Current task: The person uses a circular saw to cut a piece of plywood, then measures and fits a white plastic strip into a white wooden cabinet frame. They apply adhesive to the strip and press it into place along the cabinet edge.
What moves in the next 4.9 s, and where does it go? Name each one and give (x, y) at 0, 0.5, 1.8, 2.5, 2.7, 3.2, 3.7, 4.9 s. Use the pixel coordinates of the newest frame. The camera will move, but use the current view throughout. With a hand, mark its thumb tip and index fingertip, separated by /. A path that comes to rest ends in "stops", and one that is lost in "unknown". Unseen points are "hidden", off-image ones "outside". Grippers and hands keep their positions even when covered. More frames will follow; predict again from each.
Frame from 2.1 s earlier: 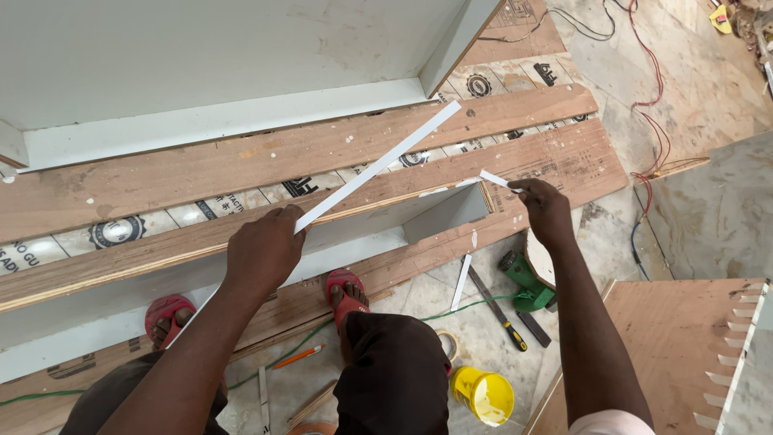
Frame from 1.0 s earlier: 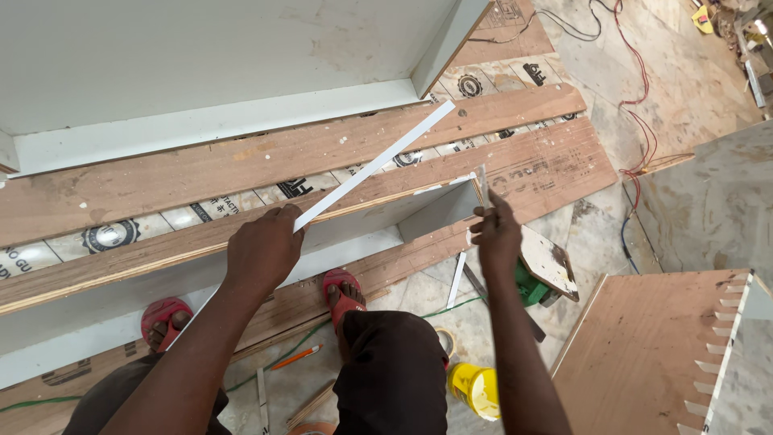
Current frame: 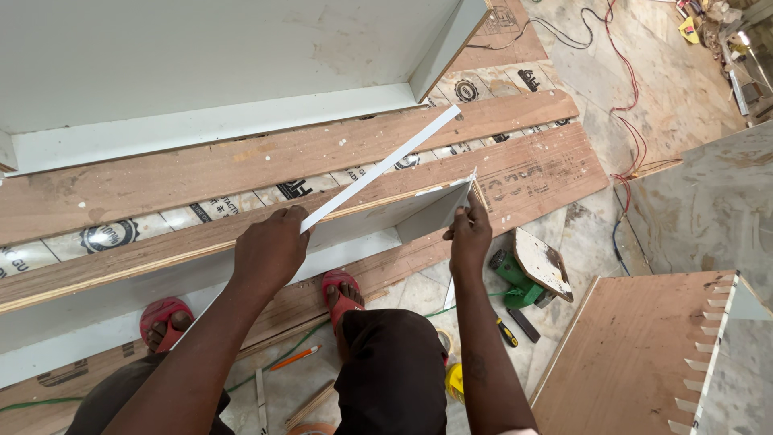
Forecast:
short white glue spreader strip: (470, 190) (464, 189) (457, 191) (455, 191) (443, 190) (461, 201) (446, 190) (412, 210)
right hand: (457, 213)/(468, 194) (463, 206)/(467, 190) (456, 214)/(459, 196) (454, 215)/(455, 199) (450, 214)/(449, 196) (458, 225)/(458, 203) (450, 218)/(450, 197) (403, 236)/(412, 214)

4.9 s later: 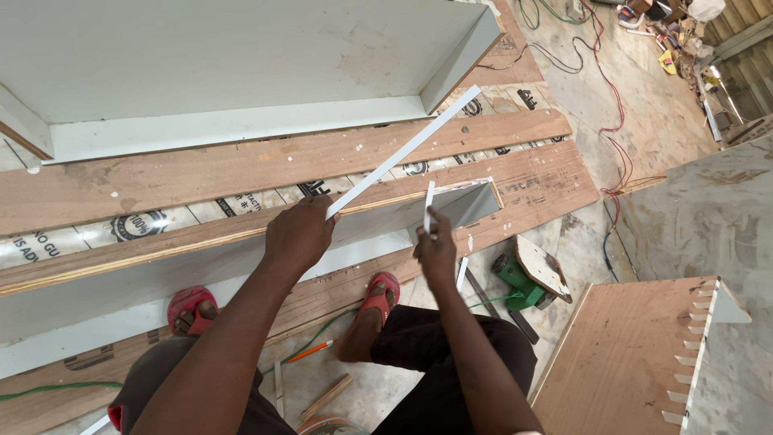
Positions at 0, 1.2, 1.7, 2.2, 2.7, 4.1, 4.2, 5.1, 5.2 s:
long white edge banding strip: (336, 207) (332, 197) (330, 193) stops
short white glue spreader strip: (429, 204) (417, 205) (391, 225) (394, 203) (398, 205) (387, 202) (394, 195) (385, 211) (377, 220)
right hand: (420, 228)/(428, 208) (422, 230)/(421, 207) (391, 256)/(395, 233) (404, 233)/(400, 212) (408, 231)/(404, 211) (414, 217)/(402, 201) (415, 220)/(405, 202) (375, 238)/(384, 217) (373, 251)/(380, 229)

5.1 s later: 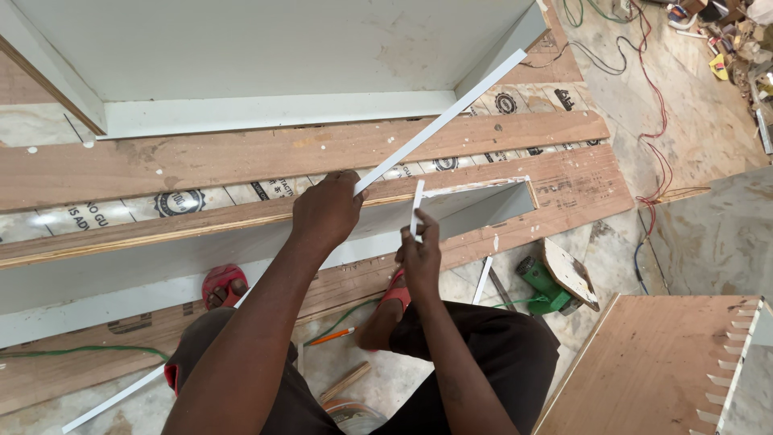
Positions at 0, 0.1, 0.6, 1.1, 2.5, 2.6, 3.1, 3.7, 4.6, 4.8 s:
long white edge banding strip: (365, 182) (363, 180) (363, 180) (364, 180) (355, 176) (352, 172) (332, 171) (325, 171) stops
short white glue spreader strip: (417, 204) (408, 212) (433, 205) (408, 201) (408, 196) (406, 202) (377, 202) (410, 194) (398, 190) (394, 189)
left hand: (363, 192)/(352, 188) (363, 192)/(352, 188) (363, 192)/(351, 189) (365, 190)/(351, 188) (357, 187)/(344, 184) (354, 185)/(339, 180) (335, 183)/(321, 179) (324, 184)/(311, 181) stops
right hand: (405, 230)/(415, 210) (402, 242)/(410, 221) (440, 233)/(437, 213) (400, 231)/(407, 211) (393, 214)/(396, 206) (394, 217)/(401, 207) (367, 228)/(378, 209) (421, 217)/(418, 199) (404, 221)/(403, 200) (394, 217)/(395, 194)

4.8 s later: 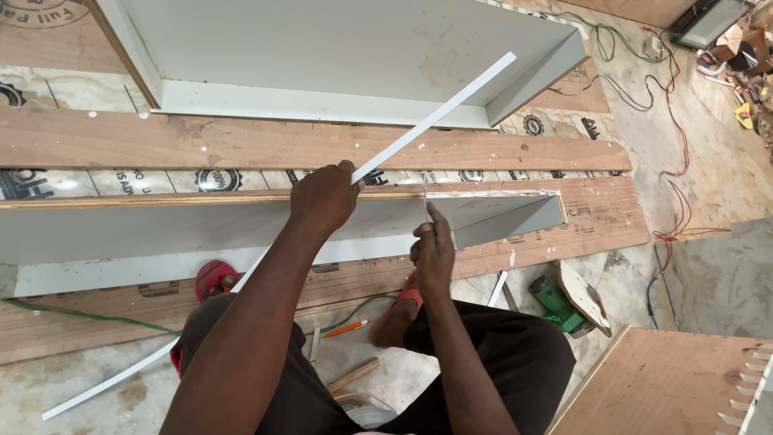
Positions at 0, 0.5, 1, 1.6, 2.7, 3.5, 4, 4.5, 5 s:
short white glue spreader strip: (428, 199) (436, 207) (420, 208) (458, 200) (401, 215) (398, 209) (361, 205) (389, 208) (398, 214)
right hand: (425, 225)/(427, 204) (438, 234)/(440, 214) (426, 238)/(426, 215) (459, 228)/(463, 206) (398, 245)/(406, 223) (406, 237)/(404, 218) (381, 232)/(375, 209) (405, 238)/(401, 216) (396, 253)/(403, 224)

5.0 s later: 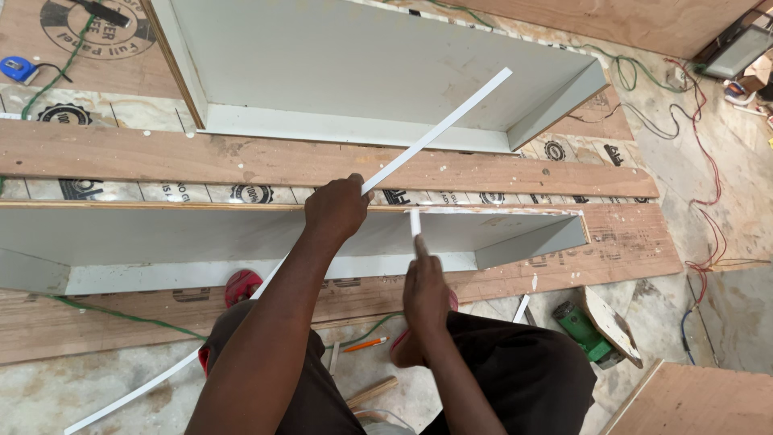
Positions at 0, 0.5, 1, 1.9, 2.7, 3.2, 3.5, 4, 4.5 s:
long white edge banding strip: (371, 184) (366, 182) (364, 178) (304, 194) (285, 197) stops
short white glue spreader strip: (415, 227) (410, 220) (450, 221) (502, 229) (572, 233) (572, 230) (571, 224) (558, 230) (572, 226)
left hand: (370, 195)/(355, 197) (368, 190)/(354, 194) (365, 191)/(349, 193) (313, 222)/(299, 205) (295, 228)/(280, 220) stops
right hand: (413, 265)/(421, 237) (414, 256)/(416, 230) (448, 244)/(450, 222) (492, 247)/(498, 238) (584, 256)/(576, 239) (591, 256)/(579, 237) (590, 242)/(578, 229) (571, 256)/(562, 240) (577, 254)/(575, 233)

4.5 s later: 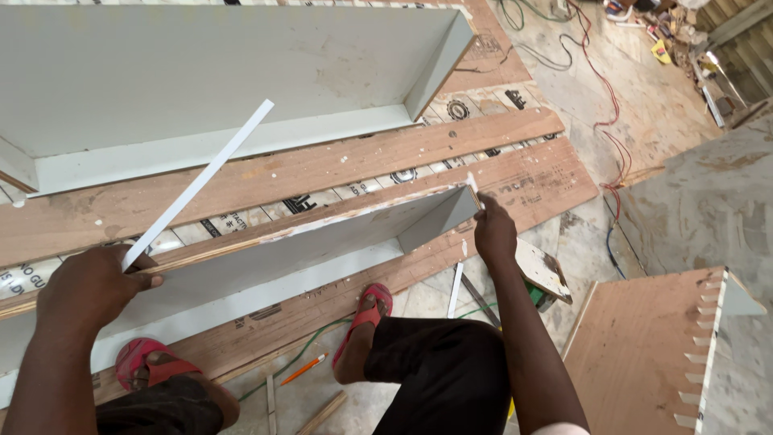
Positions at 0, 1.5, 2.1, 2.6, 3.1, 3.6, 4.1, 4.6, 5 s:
long white edge banding strip: (135, 251) (198, 266) (317, 223) (286, 199) (267, 201) (243, 203) (258, 219) stops
short white glue spreader strip: (475, 187) (538, 228) (516, 405) (488, 400) (518, 406) (564, 313) (413, 232) (410, 228) (398, 235)
left hand: (159, 284)/(141, 279) (207, 275)/(195, 262) (327, 236)/(308, 226) (277, 250)/(265, 243) (274, 246)/(263, 246) (240, 223)/(241, 223) (257, 230)/(251, 246) stops
right hand: (485, 215)/(480, 193) (523, 250)/(535, 237) (527, 414)/(525, 405) (490, 405)/(486, 403) (529, 420)/(520, 416) (573, 338)/(564, 326) (409, 258)/(418, 240) (403, 254)/(412, 234) (398, 259)/(402, 239)

